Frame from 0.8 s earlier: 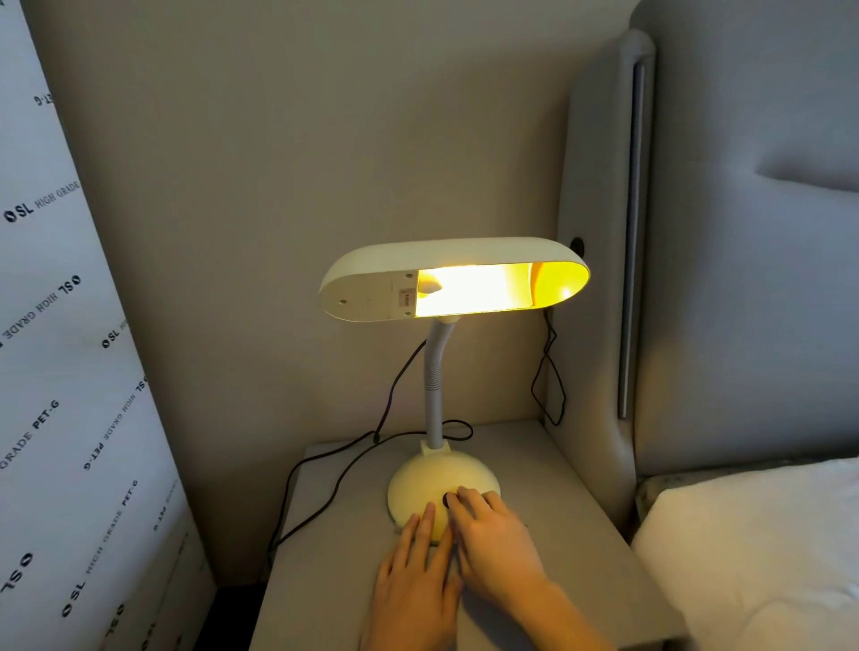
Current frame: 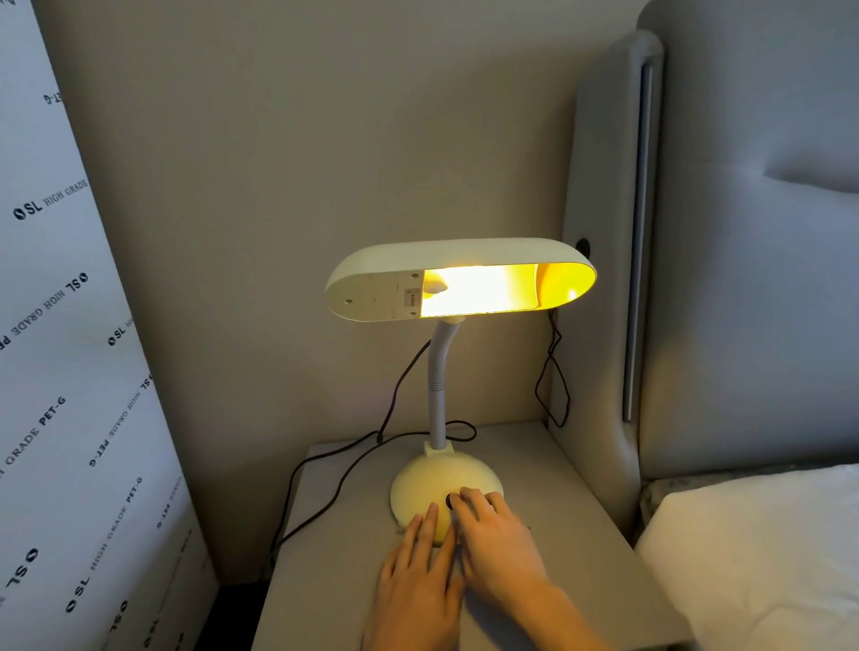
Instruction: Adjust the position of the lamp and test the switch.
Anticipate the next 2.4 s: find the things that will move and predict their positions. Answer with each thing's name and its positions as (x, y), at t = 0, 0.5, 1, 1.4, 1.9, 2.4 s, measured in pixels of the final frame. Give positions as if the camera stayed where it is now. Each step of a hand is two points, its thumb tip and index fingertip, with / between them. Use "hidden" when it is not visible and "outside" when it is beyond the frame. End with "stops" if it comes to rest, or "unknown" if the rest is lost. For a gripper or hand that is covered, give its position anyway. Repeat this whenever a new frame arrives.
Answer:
cream desk lamp head: (460, 279) (460, 279) (460, 279) (460, 279) (480, 302) (482, 373)
left hand: (477, 568)/(471, 511) (469, 567)/(468, 514) (475, 630)/(467, 556) (471, 588)/(463, 526) (465, 575)/(455, 515) (463, 574)/(453, 516)
right hand: (456, 533)/(449, 489) (456, 533)/(449, 490) (461, 546)/(446, 498) (404, 212)/(402, 220) (456, 309)/(434, 306) (458, 429)/(420, 365)

